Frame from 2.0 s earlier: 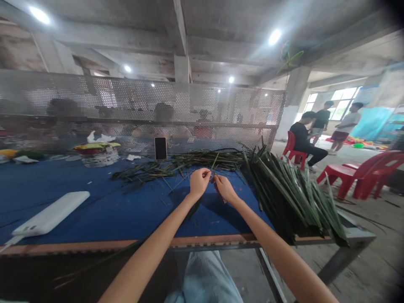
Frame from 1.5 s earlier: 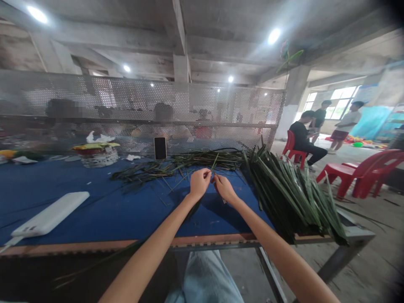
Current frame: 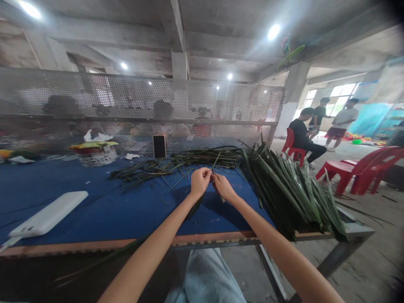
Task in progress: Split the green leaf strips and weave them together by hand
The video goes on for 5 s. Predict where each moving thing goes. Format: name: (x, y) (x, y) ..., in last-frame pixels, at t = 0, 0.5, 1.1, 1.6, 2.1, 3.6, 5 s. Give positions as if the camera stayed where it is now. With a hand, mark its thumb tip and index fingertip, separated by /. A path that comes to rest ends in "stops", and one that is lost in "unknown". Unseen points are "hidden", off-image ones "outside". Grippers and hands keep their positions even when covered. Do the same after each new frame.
small slim knife: (220, 194) (222, 193) (219, 180) (218, 170) (216, 170) (220, 172) (222, 171)
right hand: (211, 173)/(210, 182) (214, 172)/(213, 182) (216, 169)/(213, 179) (221, 169)/(220, 169) (220, 170)/(220, 168) (222, 171)/(224, 172) (223, 172)/(224, 172)

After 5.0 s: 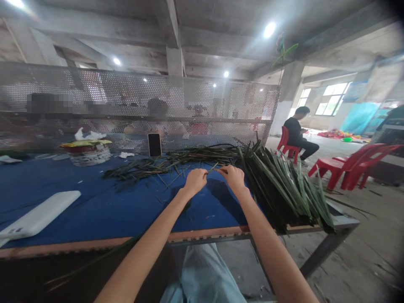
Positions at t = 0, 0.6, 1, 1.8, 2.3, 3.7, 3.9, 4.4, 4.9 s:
small slim knife: (218, 169) (224, 168) (227, 166) (219, 184) stops
right hand: (219, 170)/(220, 170) (223, 167)/(224, 170) (228, 165)/(228, 170) (213, 168)/(210, 178) (210, 171)/(211, 181) (212, 168)/(211, 179) stops

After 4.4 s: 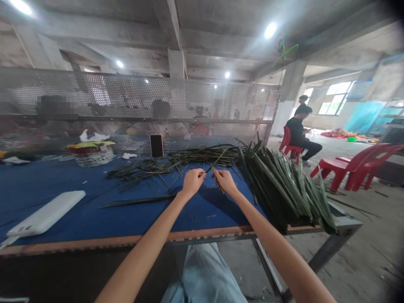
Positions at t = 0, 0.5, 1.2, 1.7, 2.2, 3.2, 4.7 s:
left hand: (206, 174)/(207, 178) (208, 176)/(212, 169) (207, 174)/(210, 172) (206, 174)/(209, 175) (207, 176)/(210, 171) (205, 173)/(207, 173) (204, 171)/(206, 170)

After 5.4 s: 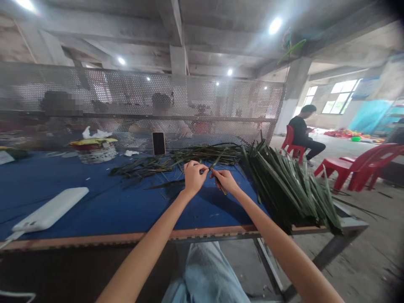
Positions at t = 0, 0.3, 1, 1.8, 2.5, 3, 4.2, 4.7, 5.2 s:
long green palm leaf: (208, 169) (209, 169) (207, 170) (207, 172) (196, 177) (195, 174) (199, 174) (198, 177) (199, 178)
left hand: (208, 169)/(209, 170) (208, 169)/(210, 169) (205, 170)/(207, 166) (210, 162)/(207, 161) (200, 181)/(194, 184) (198, 178)/(191, 186) (201, 176)/(196, 182) (203, 178)/(200, 183) (203, 180)/(202, 182)
right hand: (211, 169)/(211, 179) (211, 170)/(210, 180) (212, 168)/(211, 179) (212, 169)/(210, 179) (213, 170)/(212, 177) (212, 170)/(211, 179) (208, 174)/(207, 183) (204, 178)/(204, 187) (208, 175)/(207, 183)

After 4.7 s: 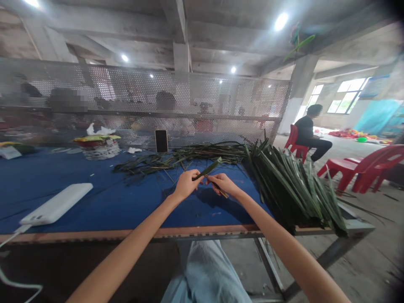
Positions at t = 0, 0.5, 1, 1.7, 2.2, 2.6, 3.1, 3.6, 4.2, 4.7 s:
right hand: (207, 176)/(206, 185) (210, 173)/(209, 181) (209, 174)/(209, 184) (209, 176)/(208, 185) (210, 173)/(209, 182) (207, 177)/(207, 186) (209, 175)/(208, 185) (206, 179)/(209, 189) (208, 176)/(208, 186) (216, 171)/(214, 173)

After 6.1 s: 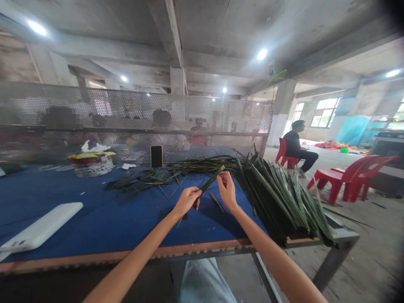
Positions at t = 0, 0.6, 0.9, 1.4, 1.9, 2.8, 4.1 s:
long green palm leaf: (203, 189) (203, 188) (201, 187) (194, 184) (196, 189) (198, 191) (204, 192)
left hand: (203, 191)/(201, 197) (203, 191)/(201, 198) (200, 189)/(200, 196) (197, 183)/(196, 188) (198, 183)/(197, 187) (201, 184)/(203, 187) (207, 192)/(211, 189)
right hand: (219, 176)/(217, 177) (223, 173)/(220, 176) (229, 168)/(228, 164) (216, 168)/(213, 164) (197, 191)/(198, 191) (198, 190)/(203, 199) (210, 180)/(212, 185)

